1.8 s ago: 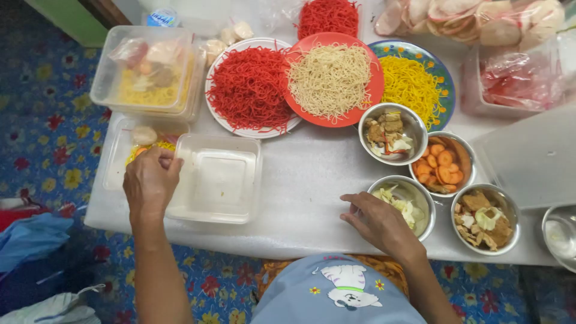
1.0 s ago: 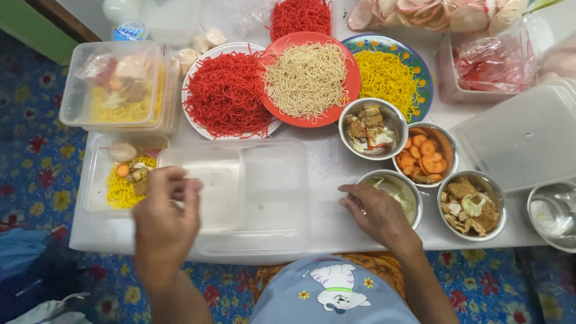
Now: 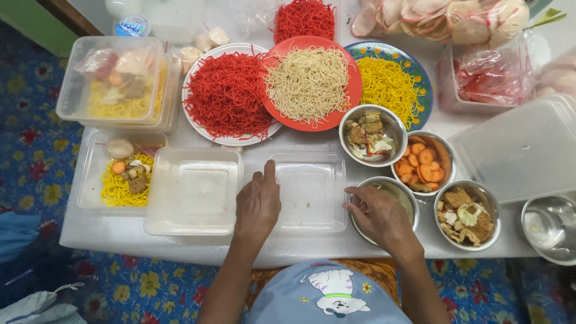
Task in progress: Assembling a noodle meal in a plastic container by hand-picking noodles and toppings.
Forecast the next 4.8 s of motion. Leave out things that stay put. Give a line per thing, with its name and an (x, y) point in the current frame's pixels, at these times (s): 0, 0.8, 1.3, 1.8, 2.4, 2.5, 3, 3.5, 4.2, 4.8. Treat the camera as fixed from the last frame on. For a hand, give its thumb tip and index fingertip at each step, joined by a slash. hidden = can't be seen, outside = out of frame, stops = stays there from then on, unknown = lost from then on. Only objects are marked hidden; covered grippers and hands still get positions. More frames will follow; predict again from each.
handful of yellow noodles: hidden hidden hidden hidden hidden hidden (397, 81) (402, 87) (431, 49) (418, 45)
left hand: (271, 184)/(270, 164) (276, 191)/(274, 170) (337, 152)/(335, 139) (386, 68)/(387, 67) (382, 87)/(388, 74) (385, 85)/(390, 72) (384, 90)/(393, 79) (388, 90)/(392, 80) (417, 60)/(423, 47) (402, 66)/(403, 34)
right hand: (347, 207)/(345, 192) (345, 211)/(342, 193) (371, 172)/(369, 151) (404, 96)/(410, 78) (398, 87)/(398, 77) (398, 84)/(398, 77) (403, 84)/(403, 76) (394, 106)/(407, 74) (428, 68)/(430, 53) (413, 70)/(436, 76)

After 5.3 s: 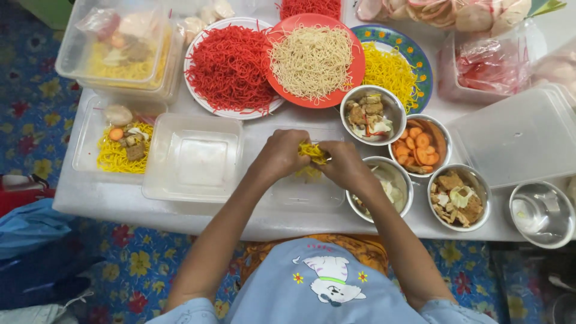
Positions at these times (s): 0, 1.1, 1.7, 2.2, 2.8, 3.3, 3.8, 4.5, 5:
handful of yellow noodles: (311, 155) (302, 154) (306, 154) (305, 153) (302, 162) stops
left hand: (305, 161)/(307, 147) (296, 167)/(295, 153) (299, 160)/(299, 148) (292, 164)/(294, 147) (303, 166)/(300, 147) (285, 143)/(288, 140) (289, 147)/(301, 136) (290, 157)/(291, 143) (283, 144)/(288, 140)
right hand: (317, 170)/(319, 161) (309, 172)/(304, 148) (322, 164)/(315, 149) (325, 163)/(318, 154) (317, 174)/(309, 149) (325, 146)/(318, 143) (319, 149)/(309, 137) (320, 154)/(309, 144) (322, 148)/(312, 138)

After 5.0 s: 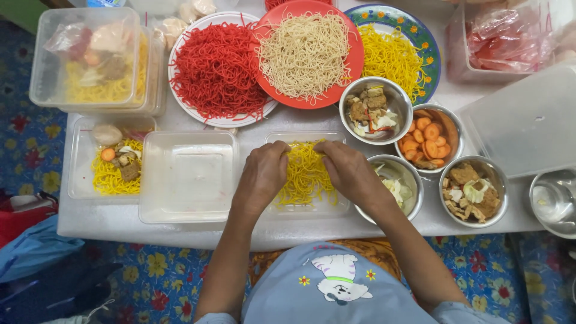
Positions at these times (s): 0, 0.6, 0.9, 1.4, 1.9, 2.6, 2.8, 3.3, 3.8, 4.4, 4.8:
left hand: (283, 157)/(289, 152) (291, 189)/(293, 173) (300, 181)/(303, 179) (287, 189)/(289, 176) (286, 181)/(288, 179) (286, 169)/(288, 164) (287, 167)/(288, 158) (300, 157)/(300, 152) (283, 159)/(283, 155) (285, 162)/(290, 154) (281, 154)/(281, 151)
right hand: (327, 161)/(314, 151) (320, 188)/(311, 168) (311, 187)/(308, 174) (317, 194)/(312, 176) (324, 187)/(319, 179) (326, 173)/(319, 164) (324, 170)/(319, 168) (324, 173)/(323, 169) (312, 165)/(310, 150) (325, 161)/(317, 157) (331, 163)/(315, 148)

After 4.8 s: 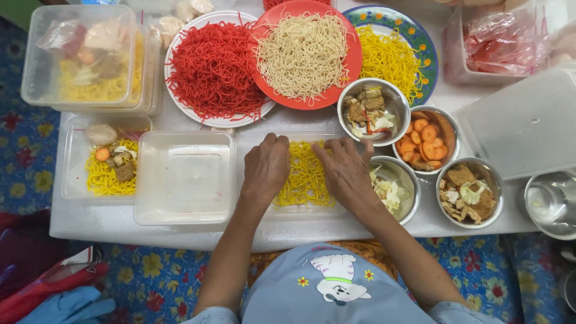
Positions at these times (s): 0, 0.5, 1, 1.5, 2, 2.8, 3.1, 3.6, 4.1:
left hand: (281, 153)/(282, 150) (282, 160)/(285, 156) (280, 165)/(288, 155) (292, 162)/(303, 156) (294, 179)/(295, 179) (280, 189)/(289, 185) (277, 192)/(282, 190) (284, 191)/(290, 184) (294, 185)/(295, 186)
right hand: (331, 163)/(315, 147) (325, 166)/(300, 152) (324, 162)/(309, 152) (327, 167)/(315, 154) (319, 185)/(321, 177) (322, 193)/(322, 184) (327, 196)/(324, 188) (318, 194)/(311, 188) (318, 189)/(314, 181)

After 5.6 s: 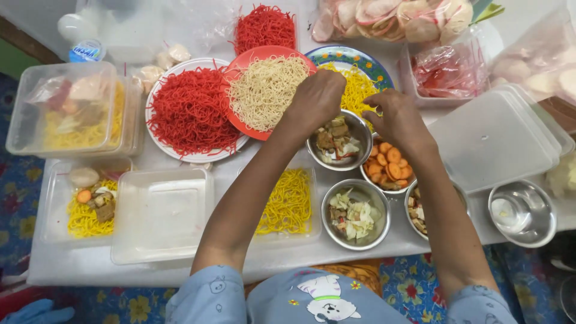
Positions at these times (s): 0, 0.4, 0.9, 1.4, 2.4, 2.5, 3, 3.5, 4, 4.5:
handful of yellow noodles: hidden hidden (366, 91) (367, 98) (400, 37) (401, 35) (334, 107) (276, 192) (273, 185) (274, 184)
left hand: (332, 95)/(335, 93) (348, 94)/(354, 85) (354, 88)/(359, 83) (354, 90)/(358, 86) (393, 31)/(390, 26) (392, 29)/(394, 24) (316, 104)/(318, 96) (267, 204)/(270, 191) (266, 191)/(264, 179) (259, 183)/(261, 175)
right hand: (367, 116)/(366, 104) (361, 112)/(369, 92) (366, 98)/(367, 91) (362, 113)/(367, 93) (412, 38)/(415, 16) (413, 33)/(417, 11) (349, 105)/(345, 79) (290, 200)/(280, 184) (291, 191)/(281, 177) (294, 185)/(285, 174)

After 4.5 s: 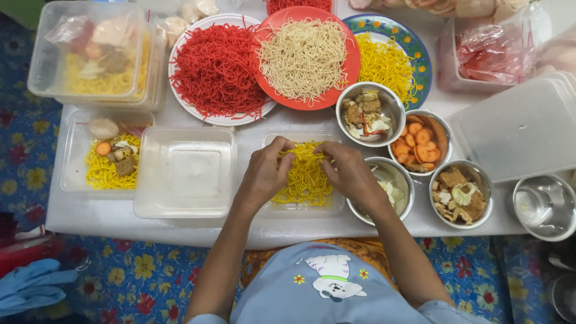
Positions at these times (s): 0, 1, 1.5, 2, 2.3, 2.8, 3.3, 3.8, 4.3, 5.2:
handful of yellow noodles: (305, 161) (301, 169) (305, 170) (304, 170) (300, 169) stops
left hand: (290, 159)/(292, 151) (283, 179)/(284, 173) (296, 162)/(290, 159) (293, 155)/(293, 153) (304, 93)/(303, 93) (290, 134)/(291, 122) (282, 166)/(284, 165) (288, 153)/(288, 149) (287, 152)/(291, 144) (274, 166)/(278, 161)
right hand: (326, 164)/(318, 152) (319, 181)/(316, 174) (317, 189)/(315, 179) (317, 189)/(317, 178) (319, 190)/(318, 179) (320, 187)/(320, 174) (319, 174)/(317, 169) (319, 187)/(317, 181) (316, 161)/(309, 148) (322, 167)/(311, 162)

